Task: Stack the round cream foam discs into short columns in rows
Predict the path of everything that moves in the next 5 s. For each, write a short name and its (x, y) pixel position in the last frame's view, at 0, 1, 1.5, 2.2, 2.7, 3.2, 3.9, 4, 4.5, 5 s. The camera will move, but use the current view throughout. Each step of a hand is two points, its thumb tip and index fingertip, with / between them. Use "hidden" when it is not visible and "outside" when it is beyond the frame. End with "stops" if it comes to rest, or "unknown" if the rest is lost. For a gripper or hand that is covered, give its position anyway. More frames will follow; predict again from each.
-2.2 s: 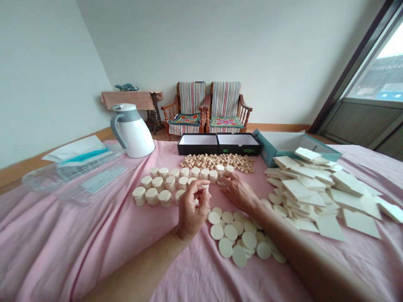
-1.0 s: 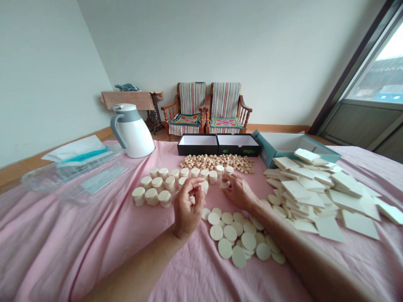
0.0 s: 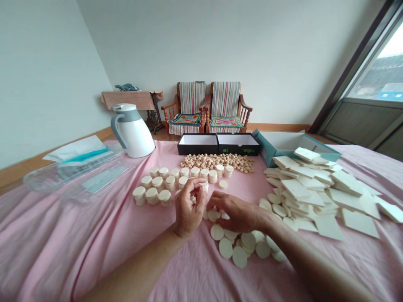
round cream foam disc: (215, 215) (217, 211) (224, 199) (223, 181) (223, 181) (223, 181) hidden hidden hidden hidden
round cream foam disc: (227, 217) (227, 217) (227, 217) (227, 217) (227, 215) (226, 203) (223, 180) stops
round cream foam disc: (206, 214) (206, 214) (206, 214) (206, 214) (206, 214) (206, 214) (206, 214) (206, 214) (210, 207) (214, 192)

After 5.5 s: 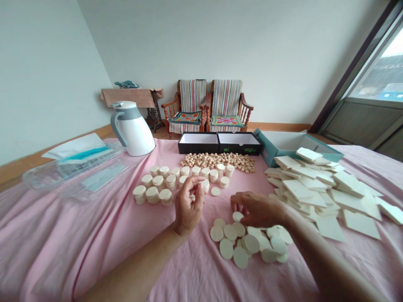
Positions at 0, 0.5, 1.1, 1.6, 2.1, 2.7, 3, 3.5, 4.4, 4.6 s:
round cream foam disc: (238, 216) (230, 205) (219, 193) (215, 189) (214, 191) (214, 191) (214, 191) hidden hidden hidden
round cream foam disc: (219, 223) (219, 223) (219, 223) (219, 223) (219, 223) (224, 210) (227, 205) (217, 190) stops
round cream foam disc: (217, 233) (217, 233) (217, 233) (217, 233) (217, 233) (219, 214) (219, 215) (219, 215) hidden hidden
left hand: (204, 185)/(204, 181) (204, 186)/(205, 182) (204, 186)/(205, 181) (203, 187)/(206, 182) (203, 187)/(206, 183) (205, 187)/(206, 183) (205, 186)/(206, 183) (204, 187)/(206, 183) (248, 283)/(245, 229) (252, 272)/(248, 226)
right hand: (249, 220)/(237, 214) (235, 211)/(229, 203) (221, 199)/(218, 193) (213, 192)/(216, 185) (223, 229)/(213, 224) (227, 213)/(220, 213) (235, 207)/(225, 202) (220, 192)/(215, 187) (267, 267)/(250, 224) (262, 254)/(248, 219)

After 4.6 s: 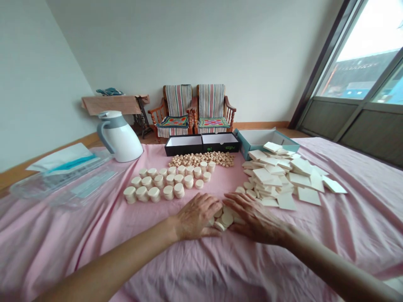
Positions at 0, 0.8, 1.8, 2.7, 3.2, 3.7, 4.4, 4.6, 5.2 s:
bunch of cream foam discs: (224, 216) (224, 199) (218, 200) (228, 195) (219, 191) stops
round cream foam disc: hidden hidden hidden (213, 193) (203, 188) (195, 183) stops
left hand: (224, 241)/(223, 208) (231, 241)/(232, 226) (234, 289)/(255, 265) (200, 194)/(206, 194) (181, 182)/(185, 180) (177, 182)/(181, 180) stops
right hand: (233, 227)/(222, 203) (231, 195)/(227, 189) (214, 202)/(208, 192) (216, 195)/(210, 194) (205, 192)/(201, 187) (198, 186)/(196, 178) stops

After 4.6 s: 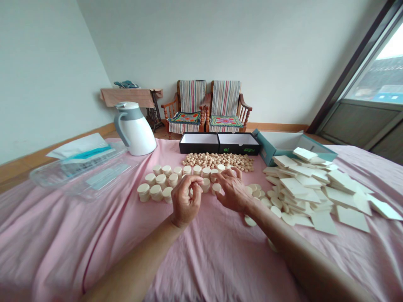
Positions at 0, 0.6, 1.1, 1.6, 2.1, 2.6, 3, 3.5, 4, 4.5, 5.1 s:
round cream foam disc: hidden hidden hidden (231, 198) (224, 202) (217, 186) stops
left hand: (197, 185)/(202, 182) (197, 184)/(202, 182) (197, 185)/(201, 183) (197, 185)/(202, 183) (197, 185)/(202, 183) (197, 185)/(203, 184) (198, 185)/(203, 184) (198, 185)/(203, 184) (198, 185)/(203, 185) (198, 185)/(203, 185) (204, 190)/(213, 186)
right hand: (218, 191)/(213, 181) (218, 191)/(215, 183) (223, 186)/(219, 179) (234, 202)/(226, 198) (228, 207)/(223, 201) (221, 189)/(217, 184) (232, 182)/(227, 177) (221, 183)/(221, 180) (226, 185)/(221, 181) (232, 184)/(227, 179) (241, 207)/(231, 203)

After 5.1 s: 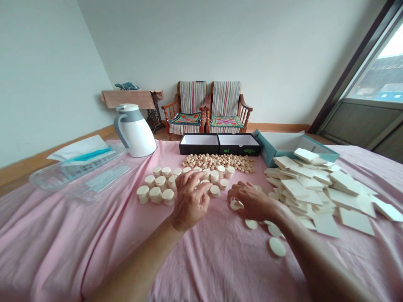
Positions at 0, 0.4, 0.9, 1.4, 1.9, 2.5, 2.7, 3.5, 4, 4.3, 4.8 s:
round cream foam disc: (236, 205) (230, 201) (228, 203) (228, 203) (228, 203) (229, 204) (228, 199) (218, 188) stops
left hand: (204, 192)/(213, 188) (210, 197)/(212, 203) (208, 213)/(211, 215) (207, 207)/(212, 203) (209, 206)/(214, 197) (209, 211)/(214, 210) (209, 210)/(212, 204) (210, 209)/(214, 205) (212, 207)/(215, 204) (211, 210)/(217, 196) (210, 210)/(216, 196)
right hand: (241, 209)/(231, 205) (235, 206)/(228, 200) (230, 207)/(221, 194) (227, 208)/(221, 194) (228, 207)/(224, 198) (236, 208)/(228, 204) (231, 202)/(225, 193) (223, 203)/(217, 190) (222, 202)/(216, 189) (230, 206)/(222, 190) (230, 207)/(221, 195)

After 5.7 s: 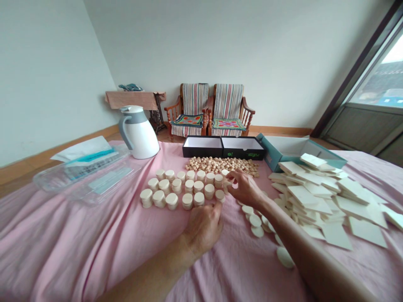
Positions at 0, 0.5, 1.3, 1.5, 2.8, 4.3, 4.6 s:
left hand: (217, 217)/(221, 213) (217, 217)/(220, 211) (217, 217)/(221, 212) (217, 216)/(220, 214) (218, 197)/(225, 188) (224, 196)/(231, 181) (226, 200)/(232, 181)
right hand: (230, 186)/(227, 181) (227, 188)/(227, 184) (234, 189)/(226, 186) (229, 186)/(229, 183) (257, 187)/(253, 191) stops

